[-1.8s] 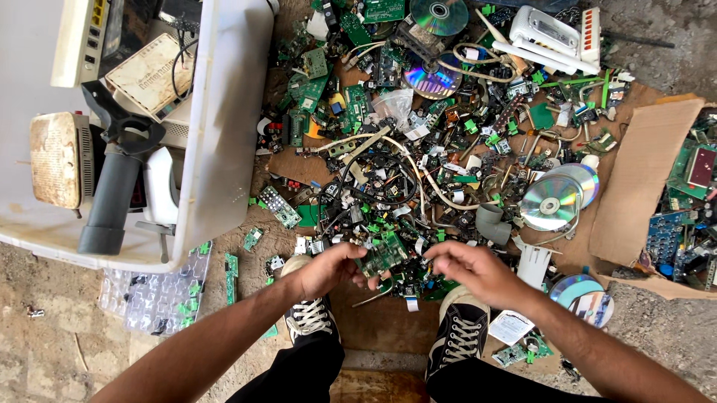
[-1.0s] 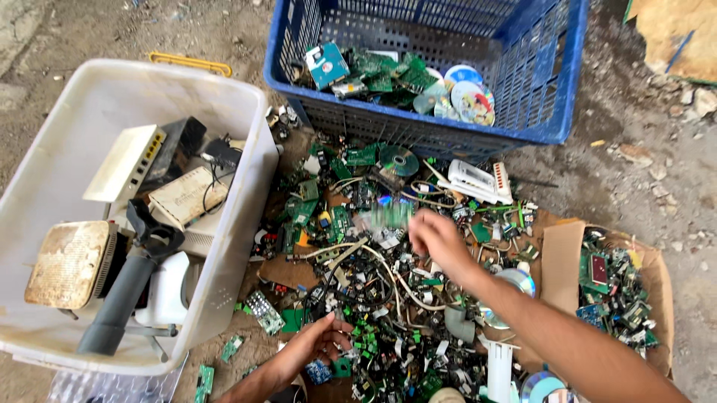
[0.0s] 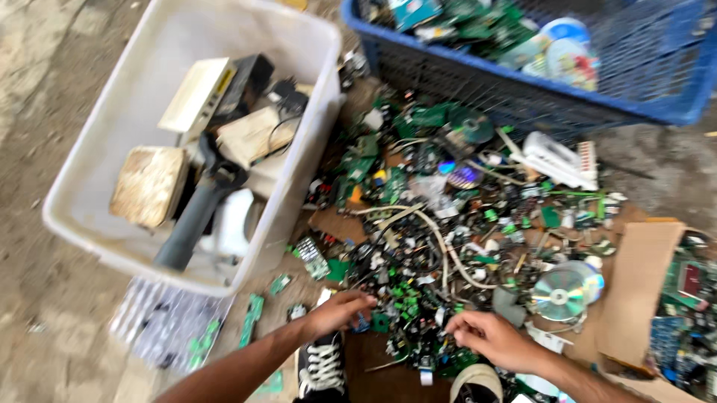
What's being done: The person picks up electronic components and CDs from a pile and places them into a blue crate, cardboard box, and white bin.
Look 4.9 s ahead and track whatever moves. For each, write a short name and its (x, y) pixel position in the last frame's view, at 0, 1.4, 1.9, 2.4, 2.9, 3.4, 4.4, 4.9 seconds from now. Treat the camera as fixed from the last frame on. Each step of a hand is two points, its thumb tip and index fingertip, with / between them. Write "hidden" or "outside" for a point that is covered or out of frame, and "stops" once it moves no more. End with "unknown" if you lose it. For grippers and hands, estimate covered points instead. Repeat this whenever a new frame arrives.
green circuit board with button pads: (311, 257) (358, 256) (407, 317) (408, 329) (450, 229) (518, 26) hidden hidden
left hand: (370, 297)/(375, 306) (345, 254)/(340, 255) (403, 305)/(401, 310) (407, 319)/(401, 320) (394, 280)/(396, 293) (398, 287)/(397, 298) (388, 309)/(390, 316) (378, 312)/(381, 319)
right hand: (456, 329)/(445, 331) (444, 334)/(433, 334) (443, 315)/(433, 319) (439, 333)/(438, 339) (475, 240)/(475, 253) (512, 55)/(507, 66) (474, 354)/(463, 347) (540, 291)/(542, 275)

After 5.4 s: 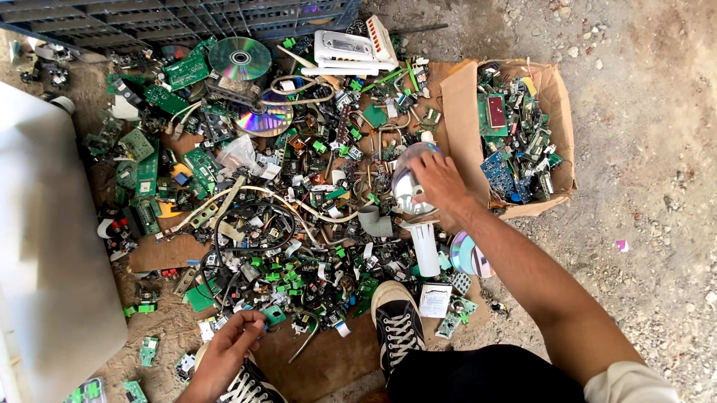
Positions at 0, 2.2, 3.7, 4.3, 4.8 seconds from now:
white CD with blue logo: hidden (412, 190) (396, 190) (300, 266) (285, 51)
right hand: (411, 205)/(409, 168) (366, 29)/(346, 34) (406, 182)/(408, 167) (362, 235)/(332, 250) (405, 191)/(388, 198)

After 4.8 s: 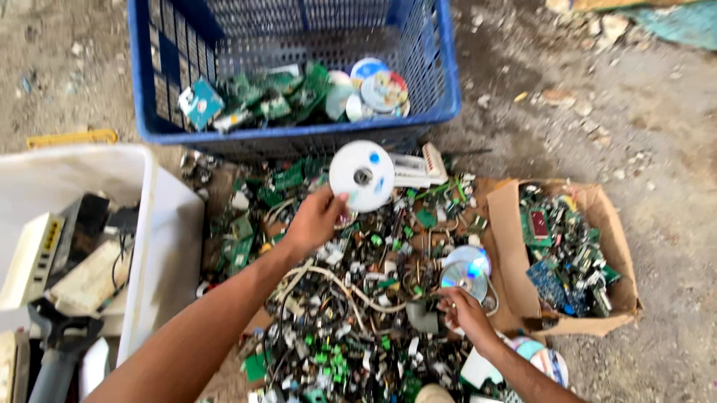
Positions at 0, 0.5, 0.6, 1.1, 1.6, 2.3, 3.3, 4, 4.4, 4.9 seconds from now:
white CD with blue logo: (362, 176) (362, 110) (362, 110) (362, 110) (362, 110) (362, 110) (362, 110) (362, 110) hidden hidden
grey printed CD: (464, 282) (463, 283) (462, 283) (461, 280) (463, 284) (463, 286) (373, 333) (381, 84) (372, 110) (372, 110)
left hand: (346, 196)/(350, 202) (361, 135)/(361, 133) (363, 165)/(366, 165) (350, 344)/(357, 344) (345, 372)/(351, 372) (350, 364)/(355, 355) (346, 359)/(356, 357) (341, 358)/(345, 362) (348, 367)/(351, 374) (429, 323)/(446, 309)
right hand: (452, 289)/(436, 294) (463, 283)/(465, 275) (461, 286)/(470, 271) (453, 300)/(475, 264) (454, 301)/(478, 268) (474, 282)/(483, 269) (404, 334)/(408, 348) (415, 92)/(416, 78) (426, 260)/(416, 255) (444, 397)/(429, 399)

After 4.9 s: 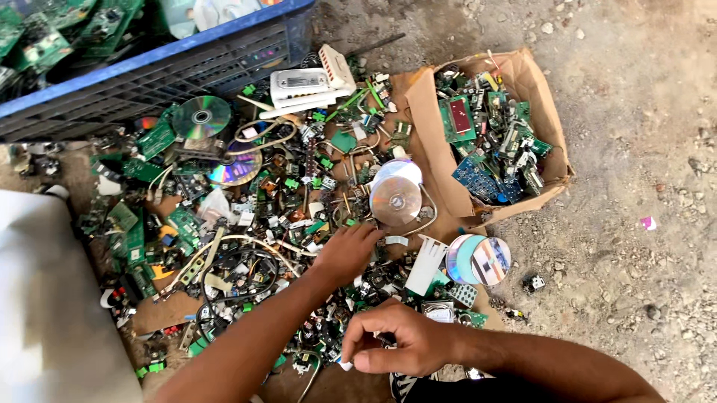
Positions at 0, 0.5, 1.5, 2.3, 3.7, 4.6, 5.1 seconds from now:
lilac CD with large lettering: (395, 201) (398, 200) (354, 274) (259, 94) hidden hidden hidden
pink Minnie Mouse CD: hidden hidden (389, 203) (389, 203) (390, 203) (402, 210) (394, 223)
left hand: (366, 251)/(380, 232) (391, 213)/(396, 201) (311, 275)/(359, 254) (256, 124)/(274, 134) (388, 212)/(388, 204) (402, 240)/(394, 213) (399, 221)/(399, 228)
right hand: (354, 357)/(344, 359) (359, 355)/(349, 354) (378, 255)/(383, 269) (396, 227)/(386, 220) (427, 200)/(417, 203) (429, 198)/(421, 198) (426, 201)/(428, 227)

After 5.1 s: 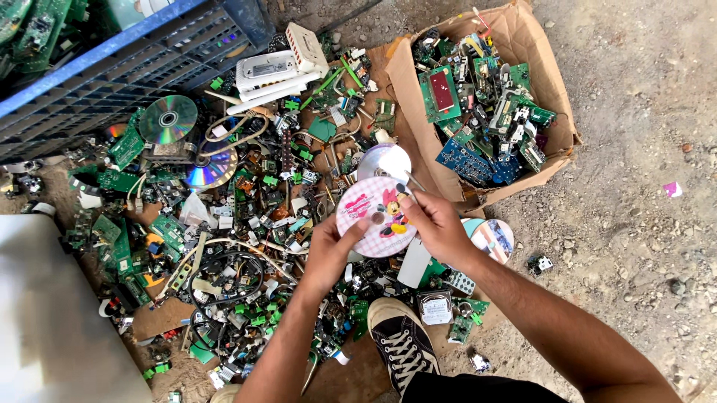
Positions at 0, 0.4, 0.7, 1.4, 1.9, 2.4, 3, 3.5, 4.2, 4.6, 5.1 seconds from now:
pink Minnie Mouse CD: (378, 217) (307, 125) outside (125, 7) stops
white CD with green text: (210, 167) (210, 167) (210, 167) (210, 167) (210, 167) (205, 164) (194, 244) (176, 395) (178, 375) (204, 304) outside
left hand: (372, 222)/(375, 227) (279, 155)/(291, 178) outside outside outside outside outside/(196, 385) outside/(159, 364) (163, 391)/(188, 379) (218, 398)/(229, 369) unknown
right hand: (400, 198)/(405, 225) (406, 195)/(384, 205) (393, 198)/(374, 206) (351, 246)/(344, 248) (234, 206)/(239, 193) (219, 170)/(215, 163) (212, 220)/(230, 230) (213, 338)/(237, 349) (244, 347)/(242, 337) (229, 296)/(227, 293) outside

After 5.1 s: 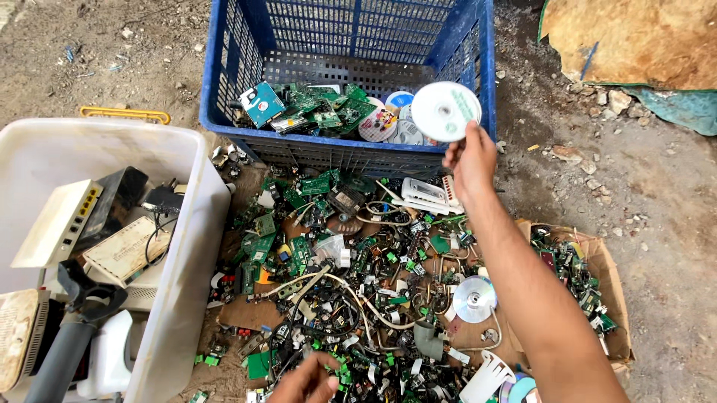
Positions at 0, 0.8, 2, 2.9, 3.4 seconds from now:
white CD with green text: (446, 111) (379, 92) stops
small black plastic case: (346, 201) (342, 194) (333, 387) (6, 266) outside
right hand: (467, 131)/(459, 125) (337, 214)/(349, 193) (340, 332)/(321, 350) (349, 319)/(335, 337) (345, 335)/(335, 347)

